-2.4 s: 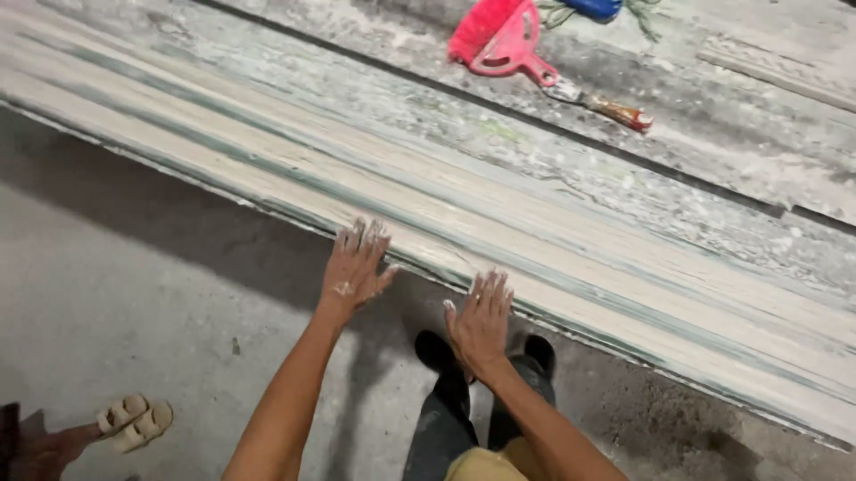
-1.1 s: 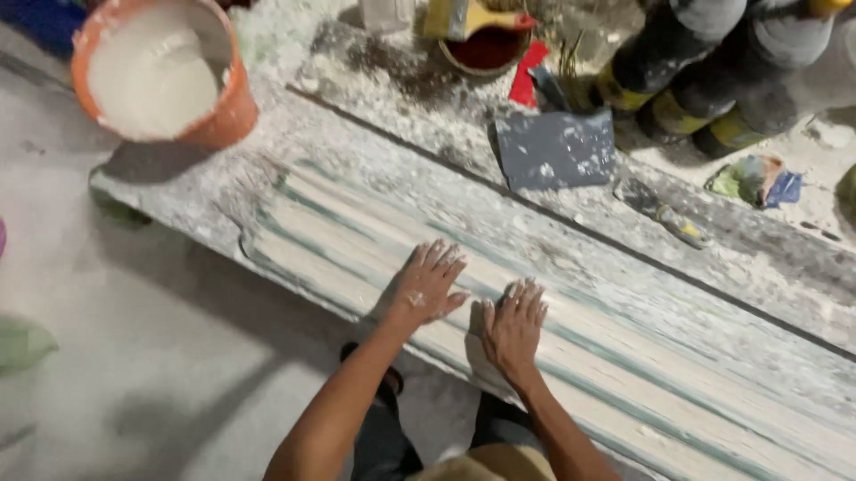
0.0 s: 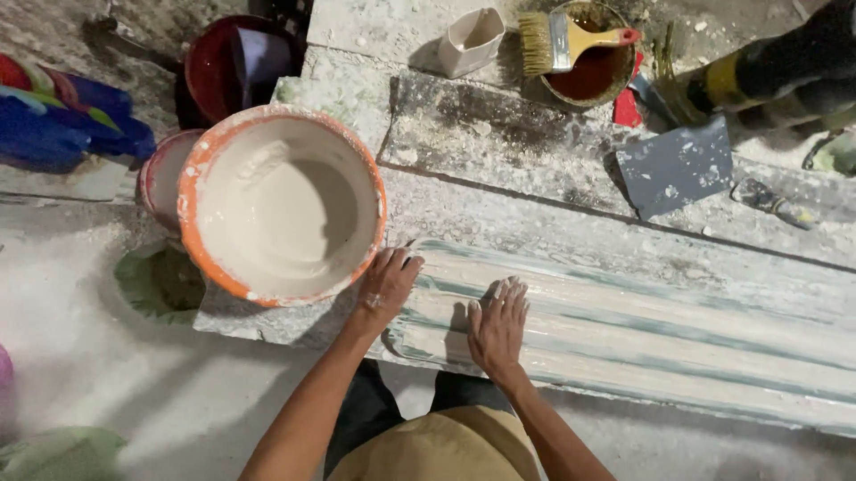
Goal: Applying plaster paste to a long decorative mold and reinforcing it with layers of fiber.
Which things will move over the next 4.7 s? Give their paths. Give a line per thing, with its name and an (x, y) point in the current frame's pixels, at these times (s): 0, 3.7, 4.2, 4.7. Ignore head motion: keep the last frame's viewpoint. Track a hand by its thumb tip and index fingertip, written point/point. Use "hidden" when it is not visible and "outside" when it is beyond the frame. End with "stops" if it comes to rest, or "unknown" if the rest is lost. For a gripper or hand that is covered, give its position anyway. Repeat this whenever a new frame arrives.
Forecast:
left hand: (423, 269)/(418, 267) outside outside outside
right hand: (468, 305)/(501, 283) (486, 248)/(489, 240) unknown

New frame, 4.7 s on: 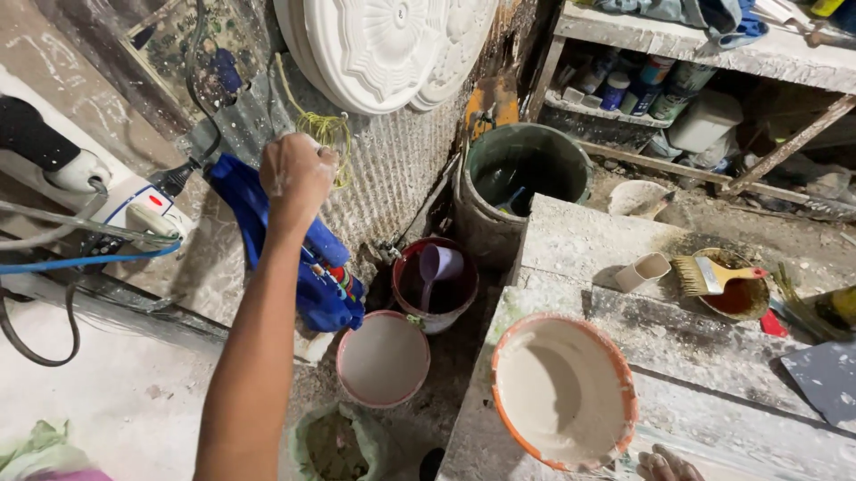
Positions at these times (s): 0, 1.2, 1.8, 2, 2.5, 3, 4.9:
small bunch of yellow strings: (321, 136) (334, 134) (332, 273) outside (723, 458) (707, 421) (707, 421)
short yellow string: hidden hidden hidden hidden hidden outside (615, 440)
left hand: (328, 158)/(316, 161) (327, 139)/(319, 127) (355, 276)/(352, 273) (499, 476)/(503, 466) (701, 421)/(690, 425) outside/(699, 468) (622, 446)/(593, 431)
right hand: (662, 460)/(655, 451) (628, 442)/(625, 431) (646, 476)/(641, 469) outside (792, 468)/(778, 476) outside (639, 457)/(653, 455)

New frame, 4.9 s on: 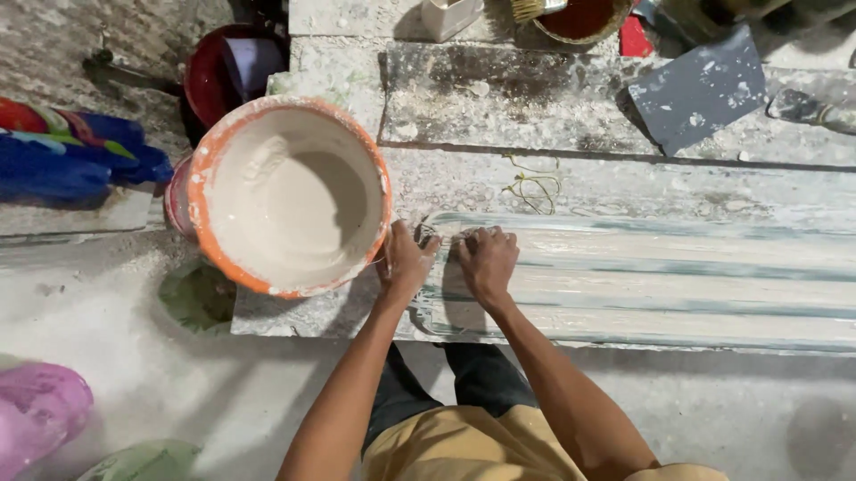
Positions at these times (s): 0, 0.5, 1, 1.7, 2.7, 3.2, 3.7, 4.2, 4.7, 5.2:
short yellow string: (433, 234) (427, 234) (427, 235) (428, 235) (423, 237) (424, 236) (426, 234) (421, 236) (417, 238) (418, 252)
left hand: (436, 240)/(408, 231) (440, 242)/(402, 227) (436, 243)/(402, 227) (439, 244)/(404, 227) (437, 244)/(402, 233) (435, 246)/(398, 230) (437, 247)/(401, 230) (433, 245)/(393, 229) (427, 243)/(389, 233) (397, 259)/(375, 238)
right hand: (460, 244)/(475, 239) (532, 244)/(540, 248) (457, 237)/(458, 230) (538, 240)/(541, 245) (755, 266)/(760, 266) (460, 276)/(460, 240) (509, 293)/(516, 255) (646, 262)/(678, 227) (710, 274)/(738, 253) (553, 189)/(555, 182)

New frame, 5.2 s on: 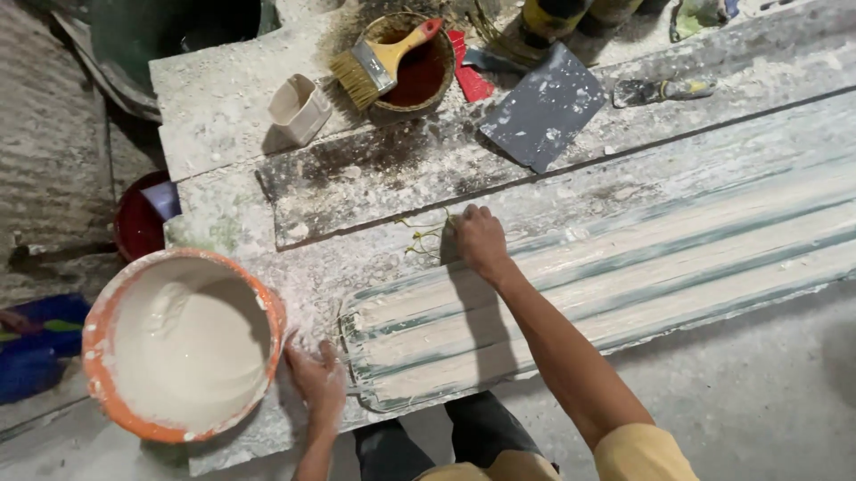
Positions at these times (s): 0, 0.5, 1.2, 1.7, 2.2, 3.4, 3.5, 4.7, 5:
short yellow string: (452, 223) (392, 380) (346, 391) (374, 406) (367, 387) (341, 434) stops
short yellow string: hidden hidden hidden hidden hidden (441, 229) (415, 265) (355, 360) (371, 350)
left hand: (325, 345)/(298, 333) (401, 418)/(377, 394) (344, 412)/(343, 407) (353, 406)/(350, 395) (387, 393)/(352, 386) (352, 394)/(323, 385) (363, 385)/(329, 369) (342, 374)/(340, 374) (374, 356)/(349, 359)
right hand: (455, 228)/(456, 220) (422, 374)/(417, 366) (355, 398)/(356, 384) (398, 389)/(410, 389) (443, 376)/(457, 371) (437, 246)/(440, 242) (423, 268)/(428, 262) (381, 357)/(391, 356) (388, 354)/(402, 348)

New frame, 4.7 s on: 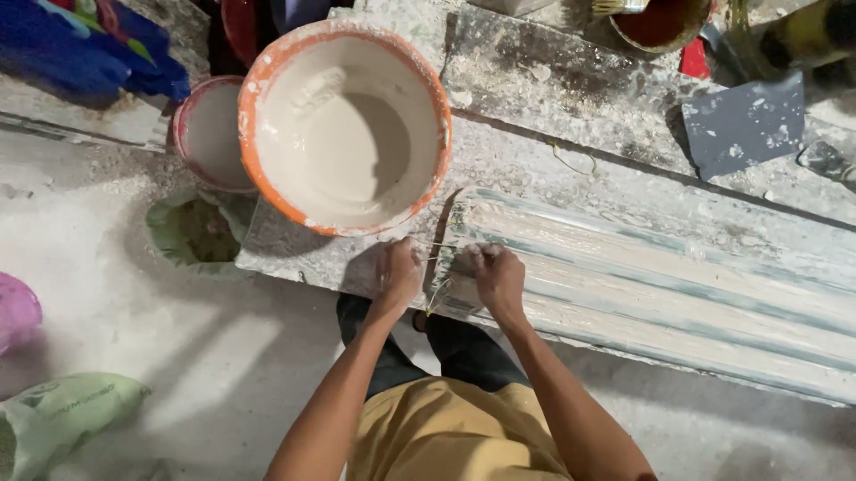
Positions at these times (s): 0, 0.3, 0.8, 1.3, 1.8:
short yellow string: (436, 246) (453, 246) (455, 251) (446, 249) (442, 256)
left hand: (414, 252)/(408, 251) (452, 253)/(425, 242) (460, 252)/(431, 232) (436, 240)/(424, 236) (430, 238)/(413, 230)
right hand: (470, 255)/(475, 260) (470, 257)/(485, 259) (506, 271)/(513, 265) (475, 282)/(492, 255) (451, 305)/(463, 261)

